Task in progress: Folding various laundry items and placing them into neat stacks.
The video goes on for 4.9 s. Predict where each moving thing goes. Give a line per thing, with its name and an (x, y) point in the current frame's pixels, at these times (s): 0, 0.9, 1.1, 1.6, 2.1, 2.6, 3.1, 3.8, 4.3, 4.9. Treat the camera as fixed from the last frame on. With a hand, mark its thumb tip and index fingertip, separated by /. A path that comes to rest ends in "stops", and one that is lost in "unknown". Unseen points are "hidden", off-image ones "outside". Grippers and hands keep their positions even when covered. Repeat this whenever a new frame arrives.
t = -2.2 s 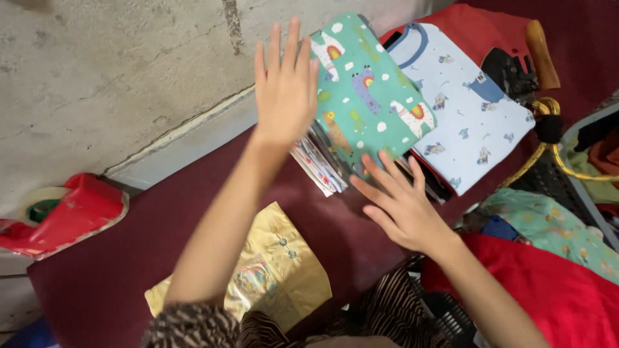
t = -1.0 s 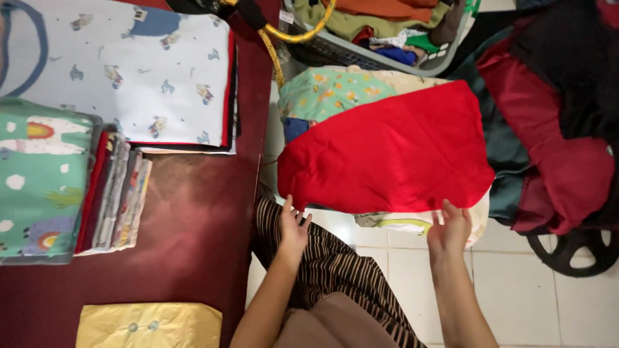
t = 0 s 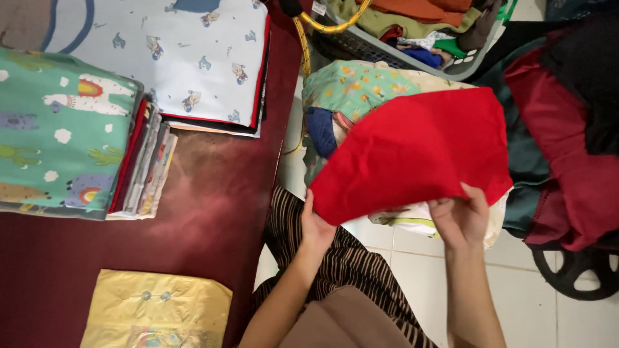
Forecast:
red pants: (411, 153) (376, 222) (392, 206) (276, 332) outside outside outside (161, 292) (153, 316) (151, 312)
left hand: (309, 191)/(327, 187) (221, 325)/(195, 296) (191, 313)/(152, 276) outside outside outside unknown
right hand: (461, 187)/(449, 170) (479, 202)/(480, 183) (451, 189)/(466, 162) outside outside outside (231, 189)/(226, 181) (247, 154)/(258, 125) (225, 158)/(234, 146) (160, 253)/(131, 240)

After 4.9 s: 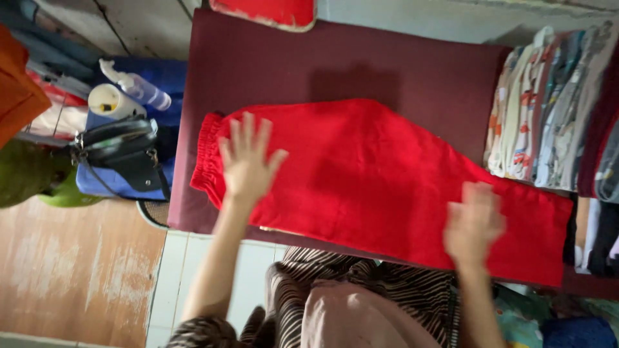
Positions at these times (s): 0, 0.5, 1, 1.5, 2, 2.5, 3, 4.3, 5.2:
red pants: (368, 184) (372, 183) (356, 171) (368, 186) (366, 181) (374, 185) (369, 180) (354, 178) (352, 181)
yellow plastic envelope: (394, 183) (394, 183) (394, 183) (394, 183) (394, 183) (394, 183) (394, 183) (286, 221) (247, 182)
left hand: (284, 152)/(263, 120) (237, 140)/(237, 120) (164, 149)/(180, 136) (250, 216)/(268, 198) (303, 246)/(321, 232) (327, 208)/(326, 207) (327, 204)/(321, 200) (241, 200)/(215, 169) unknown
right hand: (452, 206)/(471, 185) (534, 216)/(545, 200) (590, 272)/(599, 256) (550, 273)/(547, 262) (545, 216)/(571, 211) (562, 237)/(579, 221) (366, 216)/(367, 204) (354, 209)/(344, 205) (329, 209)/(323, 203)

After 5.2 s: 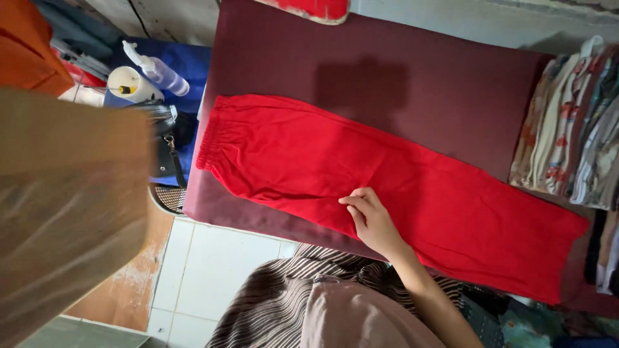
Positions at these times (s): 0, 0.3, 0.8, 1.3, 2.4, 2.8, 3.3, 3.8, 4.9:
red pants: (382, 184) (436, 206) (436, 206) (436, 206) (436, 206) (427, 208) (498, 255) (523, 275) (354, 165)
yellow plastic envelope: (262, 176) (252, 167) (280, 161) (284, 158) (282, 152) (284, 155) (361, 190) (381, 195) (302, 221)
right hand: (348, 209)/(341, 203) (347, 206)/(353, 188) (358, 210)/(363, 181) (362, 213)/(366, 184) (507, 276)/(518, 275) (538, 254)/(539, 237) unknown

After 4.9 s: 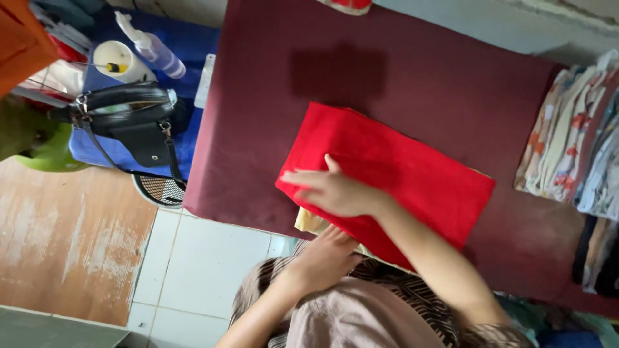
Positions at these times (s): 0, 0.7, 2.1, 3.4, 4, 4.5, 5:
red pants: (397, 179) (379, 198) (392, 203) (425, 204) (413, 215) (449, 157) (460, 155)
yellow plastic envelope: (311, 222) (343, 244) (314, 165) (242, 125) (323, 140) stops
left hand: (355, 256)/(359, 243) (320, 210)/(302, 192) (309, 205)/(304, 182) (219, 197)/(179, 189) (367, 179)/(345, 169) (429, 82)/(412, 76) (436, 79)/(414, 79)
right hand: (300, 195)/(289, 166) (334, 130)/(317, 115) (332, 118)/(330, 108) (361, 146)/(367, 131) (463, 261)/(477, 238) (460, 241)/(479, 232) (432, 247)/(437, 231)

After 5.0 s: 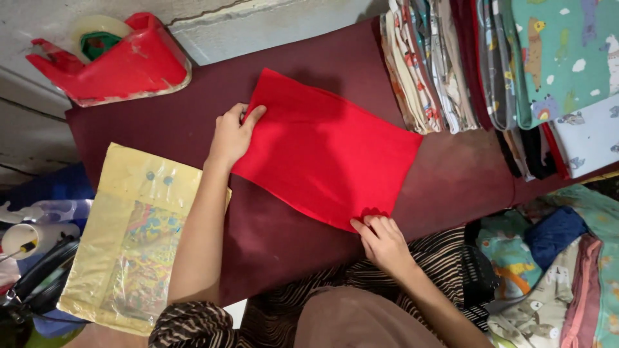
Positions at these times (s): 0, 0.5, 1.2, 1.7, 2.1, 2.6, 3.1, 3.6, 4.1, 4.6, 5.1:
red pants: (327, 150) (326, 164) (338, 192) (318, 194) (317, 194) (321, 194) (510, 284) outside outside (604, 115) (594, 118)
left hand: (263, 107)/(253, 113) (231, 151)/(268, 147) (227, 165)/(230, 133) (247, 139)/(238, 131) (260, 134)/(240, 142) (253, 156)/(242, 156) (470, 235)/(454, 194) outside (603, 10)/(566, 31) (531, 16)/(507, 26) (535, 62)/outside
right hand: (363, 234)/(355, 220) (405, 230)/(381, 208) (445, 238)/(437, 228) (406, 188)/(412, 173) (399, 170)/(402, 180) (384, 228)/(384, 220) outside outside outside outside (605, 162)/outside

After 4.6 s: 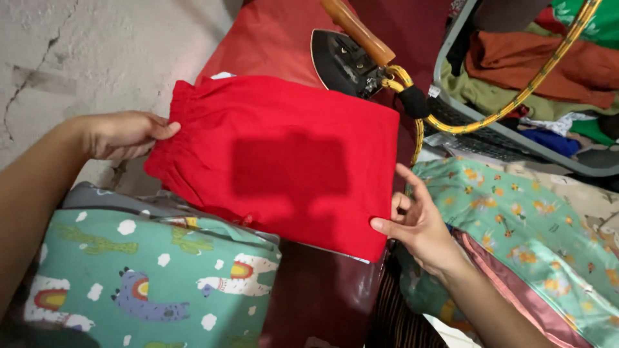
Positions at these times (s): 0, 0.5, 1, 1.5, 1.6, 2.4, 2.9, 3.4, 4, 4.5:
mint floral garment with orange cuff: (527, 237) (527, 237) (527, 237) (527, 237) (527, 237) (501, 223) (551, 224) (512, 216) stops
small pink garment: (513, 295) (513, 295) (513, 295) (513, 295) (513, 295) (513, 295) (513, 295) (575, 347) (555, 341) outside
left hand: (177, 131)/(177, 146) (197, 181)/(229, 98) (189, 183)/(206, 120) (142, 234)/(124, 187) (142, 223)/(127, 176) (454, 302)/(458, 277) (488, 310)/(488, 278) (504, 299)/(511, 293) (486, 313)/(510, 304) (485, 315)/(507, 287)
right hand: (375, 226)/(392, 170) (297, 228)/(302, 160) (372, 138)/(371, 117) (376, 188)/(377, 164) (370, 198)/(370, 175) (615, 341)/outside outside (551, 318)/(572, 314) (553, 310)/(538, 312) outside

